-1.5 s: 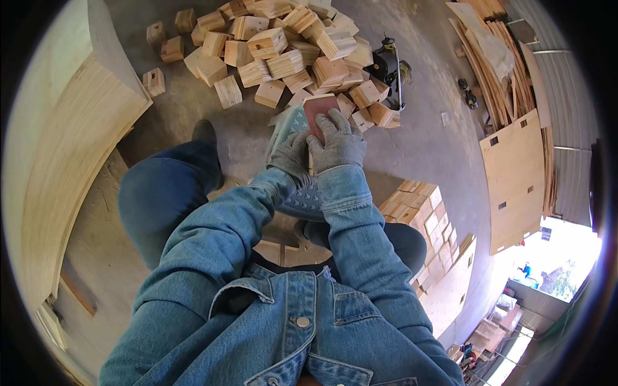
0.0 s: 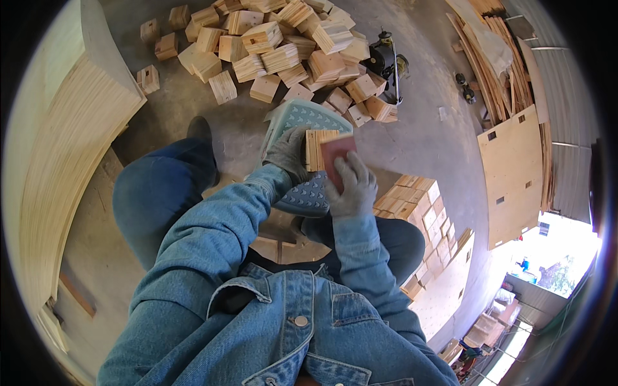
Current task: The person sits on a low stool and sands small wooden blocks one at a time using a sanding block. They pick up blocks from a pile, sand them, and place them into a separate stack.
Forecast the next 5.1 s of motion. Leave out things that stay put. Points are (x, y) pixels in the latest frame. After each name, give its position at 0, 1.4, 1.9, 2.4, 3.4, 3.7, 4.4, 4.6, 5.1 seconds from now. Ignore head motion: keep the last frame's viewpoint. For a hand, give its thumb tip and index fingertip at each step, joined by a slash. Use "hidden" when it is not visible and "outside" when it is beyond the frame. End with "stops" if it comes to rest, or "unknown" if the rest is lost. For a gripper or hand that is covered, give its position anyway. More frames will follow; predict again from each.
red sanding block: (339, 159) (324, 147) (323, 148) (369, 156) (341, 170) (338, 169) (317, 152) (324, 156) (335, 161)
layered wooden block: (320, 151) (313, 152) (311, 155) (322, 151) (315, 159) (313, 161) (286, 132) (284, 143) (302, 161)
left hand: (316, 165)/(307, 127) (316, 165)/(309, 126) (315, 167)/(309, 127) (317, 170)/(308, 126) (307, 176)/(304, 133) (308, 146)/(309, 136) (286, 154)/(271, 109) (280, 161)/(273, 120) (278, 160)/(272, 132)
right hand: (328, 182)/(337, 159) (316, 176)/(323, 151) (316, 175)/(323, 151) (359, 169)/(373, 156) (335, 192)/(350, 174) (333, 192)/(348, 174) (315, 181)/(331, 157) (320, 183)/(343, 157) (321, 207)/(339, 166)

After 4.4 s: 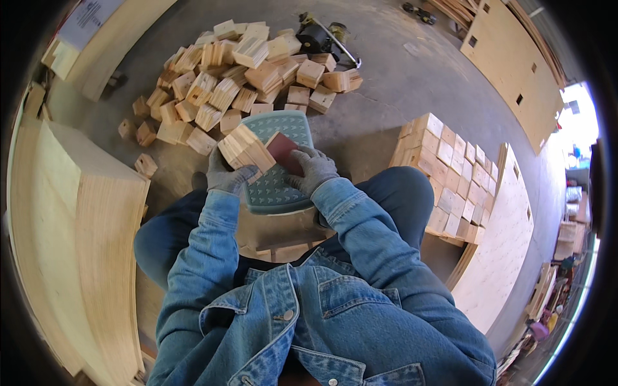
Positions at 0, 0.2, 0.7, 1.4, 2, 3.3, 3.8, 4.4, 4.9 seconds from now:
layered wooden block: (246, 152) (253, 161) (268, 169) (301, 162) (414, 187) (390, 199) stops
left hand: (254, 169)/(227, 141) (251, 176)/(234, 149) (250, 176)/(238, 158) (237, 173)/(232, 162) (229, 168)/(229, 161) (250, 185)/(245, 178) stops
right hand: (292, 177)/(296, 150) (290, 176)/(299, 144) (289, 196)/(297, 153) (301, 184)/(318, 128) (401, 191)/(422, 185) (374, 204)/(400, 201) (377, 203)/(403, 203) (351, 208)/(363, 200) (359, 205)/(374, 200)

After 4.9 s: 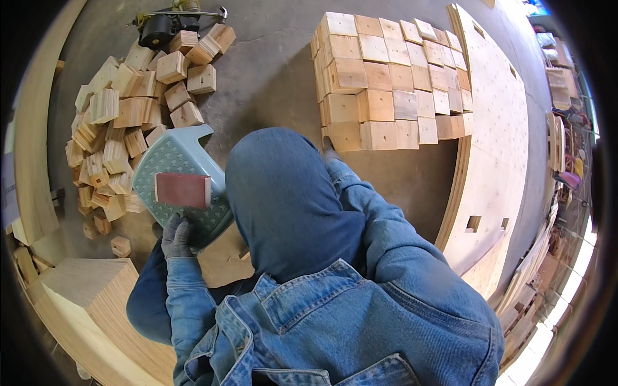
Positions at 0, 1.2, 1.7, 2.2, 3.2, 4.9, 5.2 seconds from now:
layered wooden block: (342, 136) (363, 101) hidden hidden hidden hidden hidden
layered wooden block: (156, 135) (156, 135) (156, 135) (156, 135) (167, 139) stops
left hand: (186, 224)/(179, 214) (187, 214)/(181, 207) (151, 240)/(140, 229) (81, 262)/(73, 250) (71, 240)/(75, 232) (103, 266)/(93, 242) (109, 273)/(99, 249)
right hand: (312, 157)/(328, 140) (348, 131)/(352, 113) (246, 42)/(249, 18) (203, 104)/(201, 79) (176, 136)/(173, 121) (187, 132)/(180, 128) (183, 140)/(180, 120)

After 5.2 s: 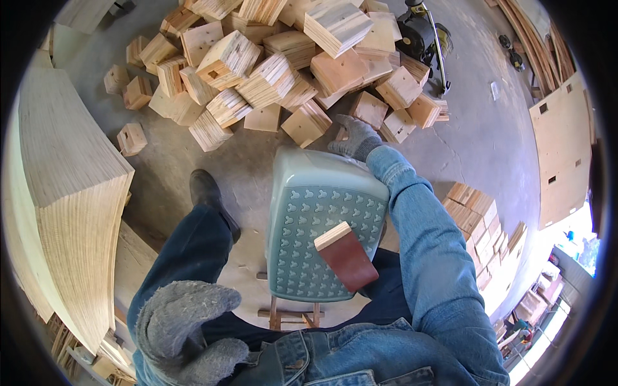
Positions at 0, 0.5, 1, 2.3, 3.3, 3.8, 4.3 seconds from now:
red sanding block: (346, 257) (346, 257) (346, 257) (346, 257) (382, 271) (344, 272) (352, 239)
layered wooden block: (307, 124) (309, 125) (331, 129) (312, 208) (309, 200) (325, 198) (322, 206)
left hand: (234, 350)/(220, 295) (251, 323)/(237, 266) (265, 349)/(251, 293) (298, 245)/(277, 176) (296, 237)/(276, 174) (323, 221)/(307, 169) (329, 230)/(318, 181)
right hand: (330, 149)/(338, 122) (316, 144)/(327, 120) (345, 147)/(352, 115) (343, 227)/(340, 171) (366, 271)/(400, 239) (331, 277)/(343, 248) (335, 250)/(362, 205)

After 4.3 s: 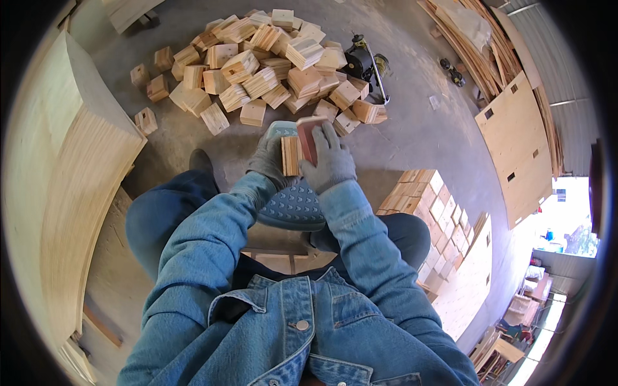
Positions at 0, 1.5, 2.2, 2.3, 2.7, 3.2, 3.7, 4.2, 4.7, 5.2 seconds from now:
red sanding block: (313, 139) (316, 125) (315, 134) (314, 125) (305, 194) (301, 137) (298, 184) (298, 170) (309, 141) (320, 192)
layered wooden block: (294, 155) (305, 167) (306, 167) (305, 165) (307, 162) (300, 168) (308, 160) (300, 162) (300, 167) (308, 165)
right hand: (304, 165)/(318, 131) (308, 147)/(322, 122) (308, 158)/(318, 130) (308, 149)/(317, 121) (305, 221)/(309, 188) (297, 161)/(308, 131) (299, 209)/(299, 177) (297, 198)/(302, 164) (306, 164)/(315, 135) (315, 216)/(322, 185)

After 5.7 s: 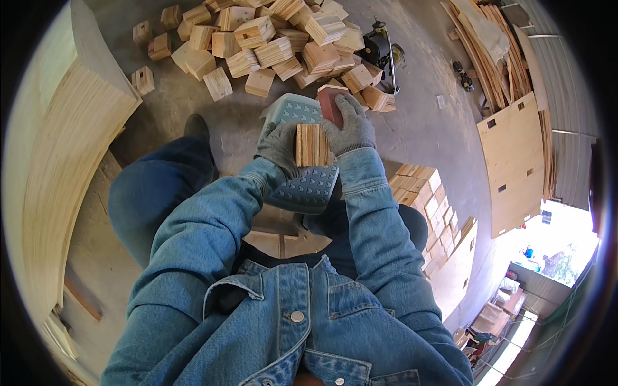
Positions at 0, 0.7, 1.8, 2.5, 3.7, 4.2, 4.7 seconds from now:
red sanding block: (334, 106) (330, 142) (335, 113) (353, 161) (331, 148) (335, 157) (336, 158)
layered wooden block: (314, 145) (307, 145) (311, 146) (307, 145) (298, 131) (310, 125) (319, 126)
left hand: (304, 166)/(299, 124) (305, 160)/(300, 126) (305, 166)/(299, 125) (303, 167)/(300, 127) (296, 149)/(282, 114) (298, 153)/(282, 113) (319, 146)/(317, 119)
right hand: (324, 126)/(340, 99) (320, 164)/(334, 134) (322, 134)/(335, 106) (337, 176)/(360, 153) (320, 167)/(337, 143) (325, 173)/(342, 153) (326, 176)/(343, 156)

